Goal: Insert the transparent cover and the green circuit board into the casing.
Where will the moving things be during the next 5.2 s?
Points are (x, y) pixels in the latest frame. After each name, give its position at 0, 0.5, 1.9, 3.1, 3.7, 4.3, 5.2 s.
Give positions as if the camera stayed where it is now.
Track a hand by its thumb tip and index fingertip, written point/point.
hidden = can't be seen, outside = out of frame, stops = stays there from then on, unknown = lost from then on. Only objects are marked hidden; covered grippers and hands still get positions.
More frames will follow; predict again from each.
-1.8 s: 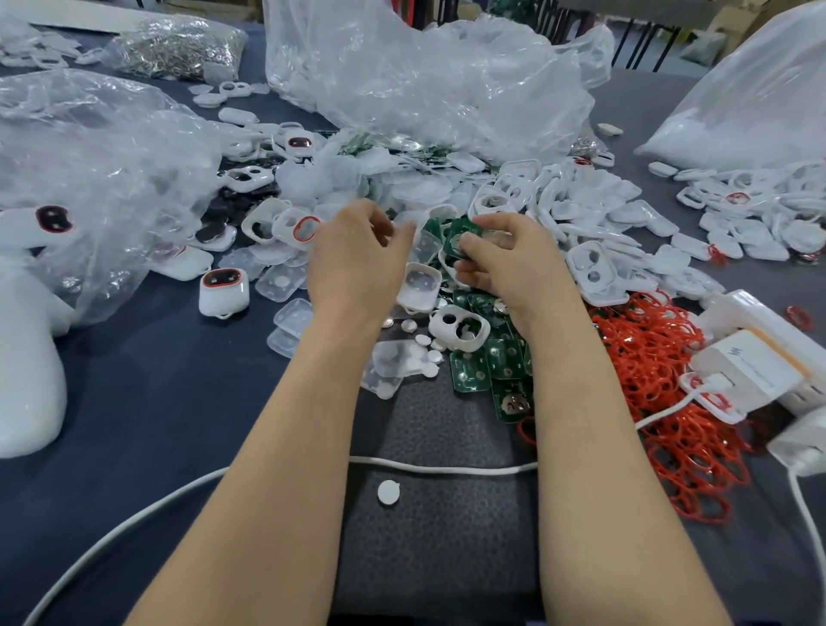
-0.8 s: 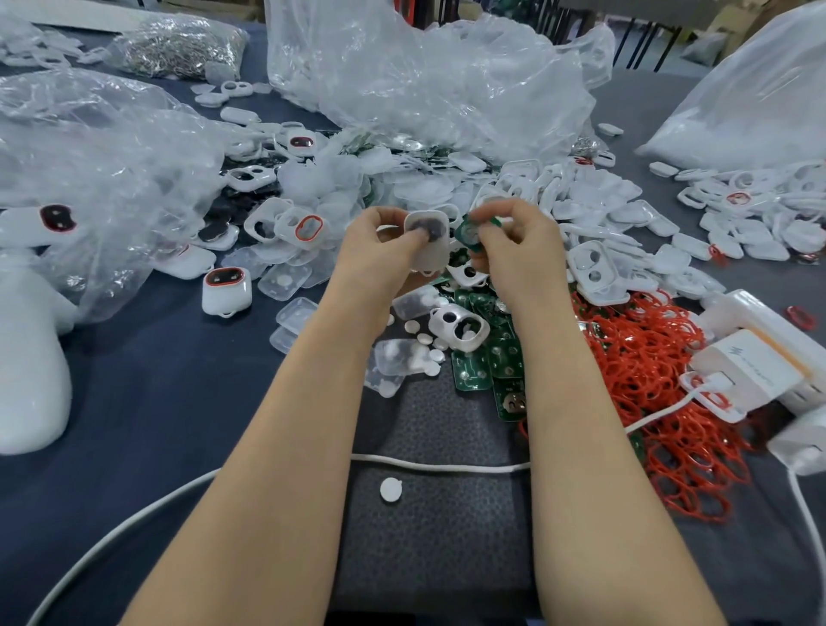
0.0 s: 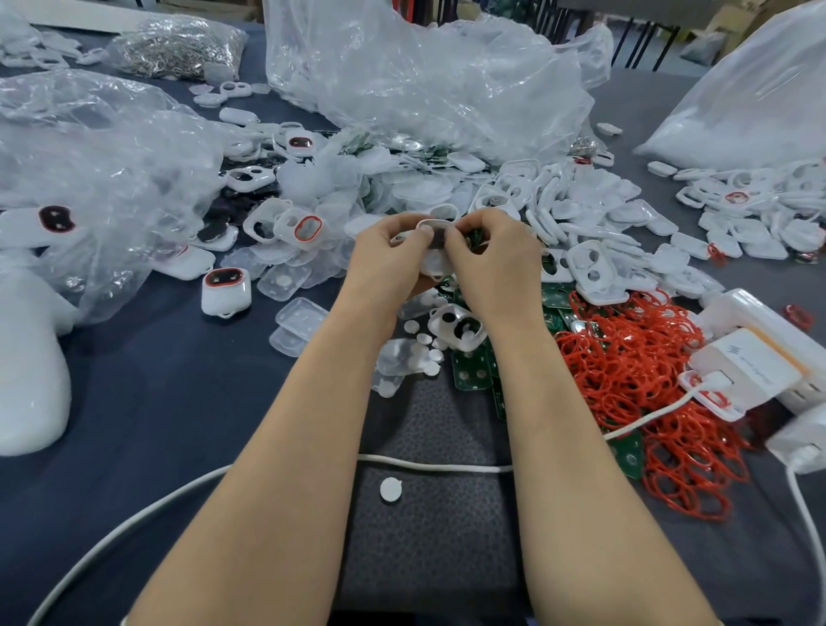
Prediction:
green circuit board: (475, 239) (468, 237) (440, 233) (436, 246) (436, 237) stops
left hand: (427, 229)/(440, 222) (425, 235)/(424, 224) (414, 222)/(437, 221) (421, 231)/(439, 221) (437, 245)/(445, 223) stops
right hand: (450, 223)/(451, 229) (450, 225)/(445, 228) (455, 220)/(441, 206) (447, 229)/(432, 215) (443, 226)/(447, 226) (447, 225)/(444, 218) (445, 231)/(447, 233)

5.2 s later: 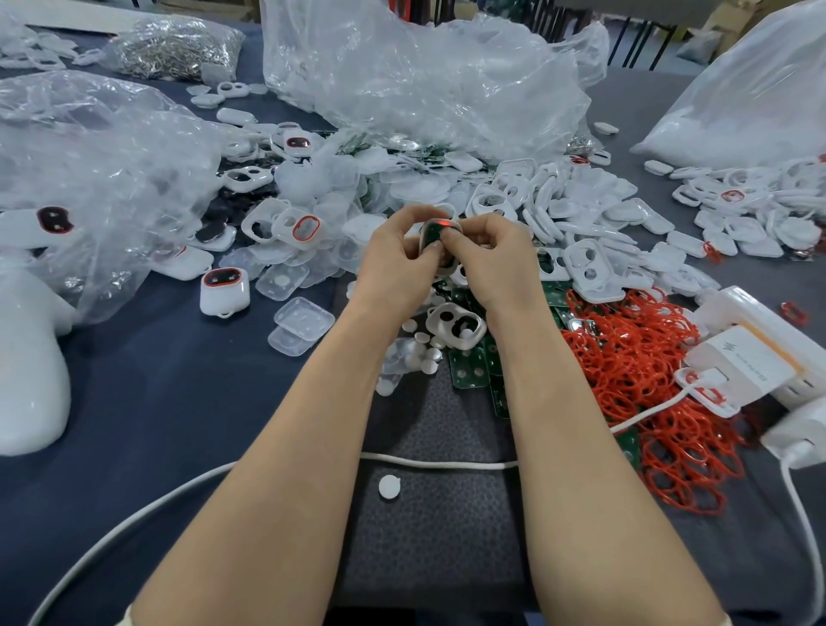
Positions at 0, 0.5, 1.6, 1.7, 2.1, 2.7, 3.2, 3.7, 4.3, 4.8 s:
white casing with red-rimmed black face: (439, 241) (450, 227) (543, 192) (548, 194) (528, 189) (512, 172) (493, 182) (394, 229) stops
green circuit board: (438, 235) (450, 224) (543, 189) (549, 192) (528, 186) (512, 170) (494, 180) (394, 226) stops
white back cover: hidden hidden hidden hidden hidden hidden (576, 160) (433, 215) (427, 209) (440, 216)
left hand: (437, 245)/(450, 218) (451, 228)/(452, 202) (542, 192)/(540, 172) (545, 197)/(546, 175) (531, 190)/(524, 173) (518, 174)/(509, 155) (490, 187)/(491, 162) (393, 225)/(402, 209) (378, 217)/(388, 211) (376, 211)/(392, 211)
right hand: (442, 230)/(444, 232) (533, 204)/(519, 194) (611, 252)/(615, 227) (598, 243)/(611, 226) (598, 229)/(593, 220) (588, 210)/(577, 182) (581, 178)/(598, 146) (444, 220)/(431, 195) (436, 223)/(446, 197) (456, 214)/(461, 206)

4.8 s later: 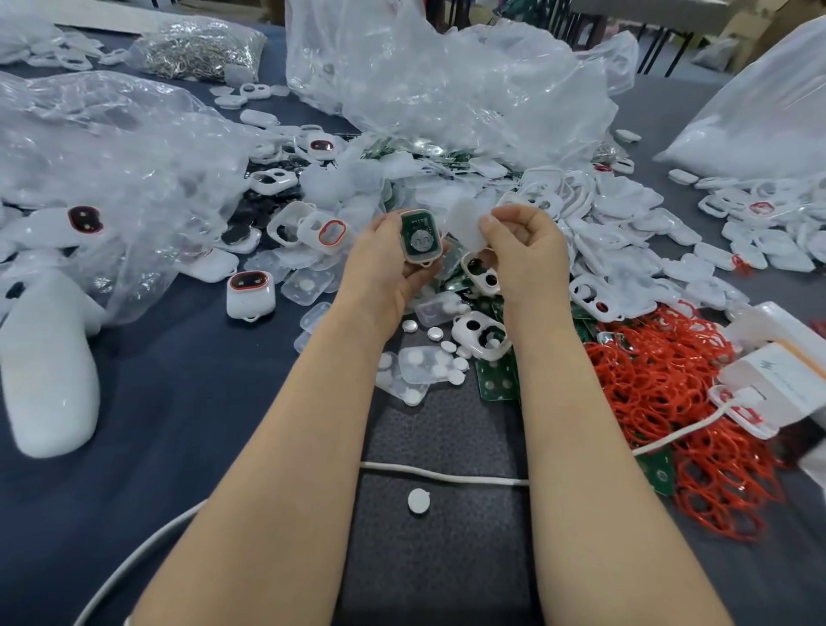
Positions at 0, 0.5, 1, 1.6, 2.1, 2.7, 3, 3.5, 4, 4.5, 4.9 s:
white casing with red-rimmed black face: (419, 238) (412, 241) (415, 245) (419, 238) (423, 238) (420, 240) (423, 242) (433, 247) (430, 248) (431, 249) (422, 243)
green circuit board: (419, 235) (411, 238) (414, 241) (417, 234) (423, 235) (420, 236) (423, 240) (433, 243) (430, 244) (431, 247) (422, 239)
white back cover: (467, 223) (467, 236) (467, 237) (472, 230) (471, 236) (470, 232) (470, 249) (468, 255) (466, 256) (464, 259) (465, 270)
left hand: (402, 217)/(417, 216) (417, 221)/(409, 218) (418, 230)/(413, 222) (425, 237)/(417, 217) (411, 223)/(419, 217) (428, 236)/(421, 218) (420, 233)/(424, 221) (418, 231)/(438, 223) (415, 224)/(436, 224) (422, 230)/(432, 223) (417, 244)/(420, 222)
right hand: (484, 222)/(490, 213) (475, 239)/(475, 217) (473, 240)/(474, 215) (481, 240)/(485, 208) (476, 242)/(480, 215) (477, 242)/(480, 216) (483, 246)/(482, 217) (433, 245)/(440, 211) (428, 250)/(438, 218) (428, 248)/(438, 224) (494, 234)/(479, 221)

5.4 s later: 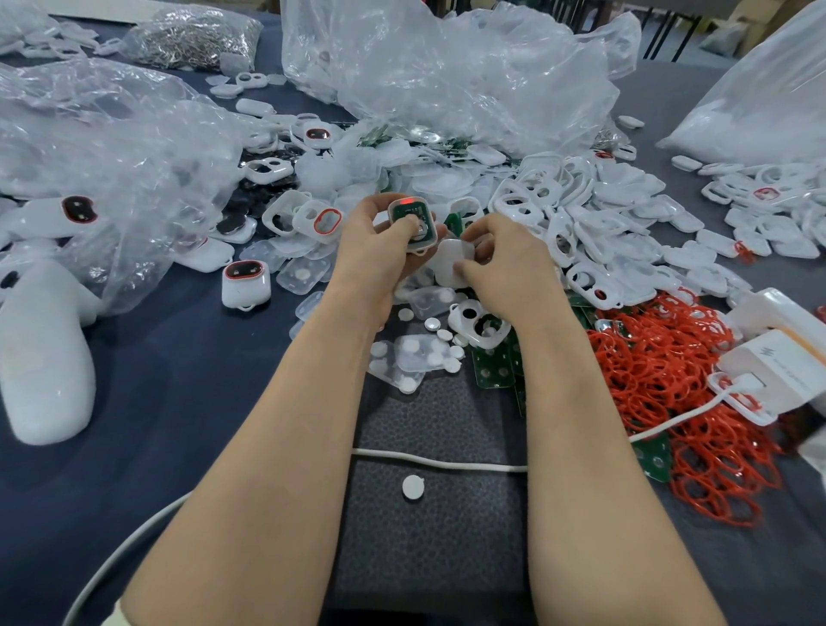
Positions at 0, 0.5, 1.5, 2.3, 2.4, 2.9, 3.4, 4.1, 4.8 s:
white casing with red-rimmed black face: (412, 223) (416, 227) (429, 237) (443, 238) (446, 239) (450, 232) (462, 223) (452, 227) (442, 226)
green circuit board: (412, 221) (416, 224) (428, 234) hidden hidden hidden hidden hidden hidden
white back cover: (450, 262) (466, 220) (455, 217) (443, 233) (446, 235) (450, 229) (462, 221) (452, 227) (442, 225)
left hand: (410, 224)/(410, 201) (399, 209)/(408, 206) (411, 206)/(431, 216) (445, 233)/(454, 213) (449, 234)/(460, 212) (452, 227)/(469, 203) (449, 227)/(453, 228) (439, 222)/(441, 216) (434, 237)/(434, 210)
right hand: (460, 258)/(463, 233) (473, 220)/(479, 203) (470, 215)/(469, 195) (450, 231)/(452, 211) (453, 232)/(452, 215) (454, 212)/(453, 207) (481, 206)/(487, 208) (468, 217)/(460, 212) (455, 231)/(453, 213)

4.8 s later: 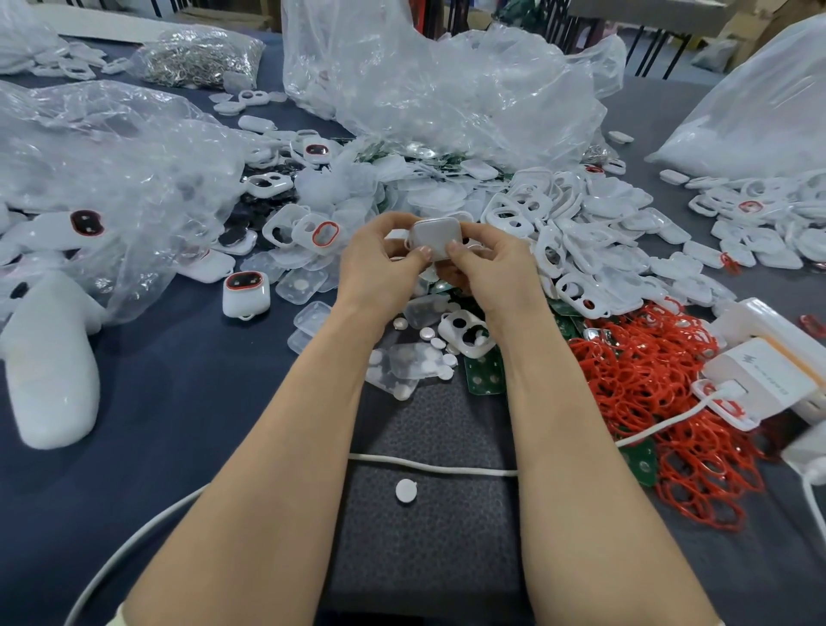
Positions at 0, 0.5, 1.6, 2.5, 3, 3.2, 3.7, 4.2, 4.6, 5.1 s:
white casing with red-rimmed black face: (435, 239) (435, 242) (433, 234) (440, 227) (423, 223) (430, 232) (424, 237) stops
left hand: (428, 249)/(427, 223) (414, 234)/(418, 237) (412, 229)/(411, 233) (413, 217)/(420, 223) (410, 220)/(406, 215) (416, 225)/(413, 219) (415, 219)/(414, 221) (414, 223)/(415, 228) (411, 218)/(408, 223) (412, 221)/(407, 226)
right hand: (448, 243)/(445, 226) (448, 246)/(444, 223) (466, 222)/(452, 209) (461, 220)/(445, 213) (441, 226)/(438, 209) (436, 234)/(438, 231) (448, 226)/(425, 234) (430, 237)/(422, 236) (447, 228)/(424, 237) (425, 240)/(416, 241)

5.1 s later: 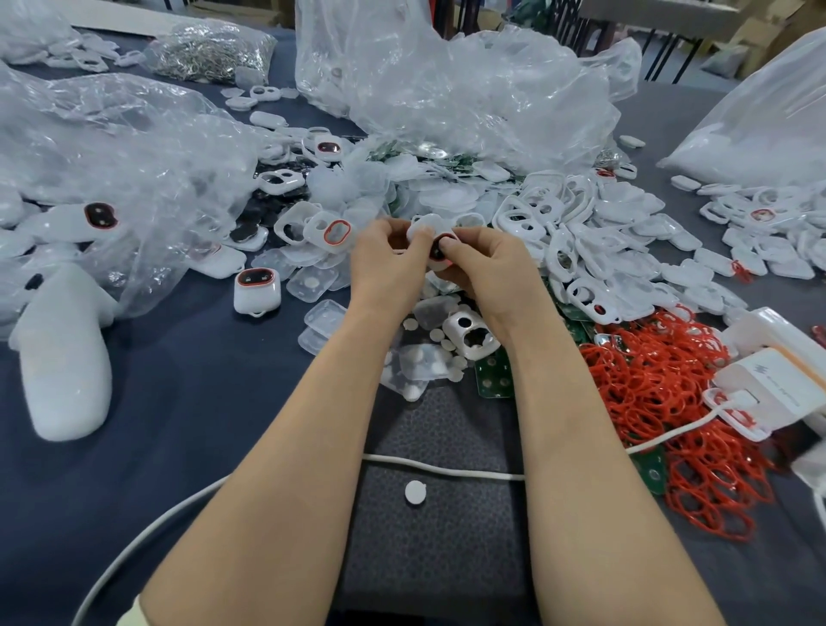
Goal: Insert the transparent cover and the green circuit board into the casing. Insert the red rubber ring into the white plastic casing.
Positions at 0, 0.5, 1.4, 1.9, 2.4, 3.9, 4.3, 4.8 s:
white casing with red-rimmed black face: (432, 240) (355, 158) (91, 217) stops
empty white plastic casing: hidden hidden hidden (470, 236) (427, 218) (446, 236) (420, 233) (401, 218)
red rubber ring: hidden hidden hidden hidden hidden (475, 218) (446, 228) (476, 237)
red rubber ring: hidden hidden hidden hidden hidden hidden (442, 234) (443, 254)
left hand: (426, 221)/(420, 227) (248, 120)/(252, 113) (207, 127)/(216, 108) (435, 216)/(444, 219) (416, 205)/(410, 203) (436, 220)/(441, 219) (428, 221)/(421, 226) (410, 213)/(402, 223)
right hand: (438, 242)/(429, 242) (348, 169)/(342, 177) (301, 157)/(285, 151) (490, 258)/(490, 253) (470, 248)/(462, 204) (498, 214)/(504, 190) (466, 234)/(457, 220) (484, 225)/(483, 215)

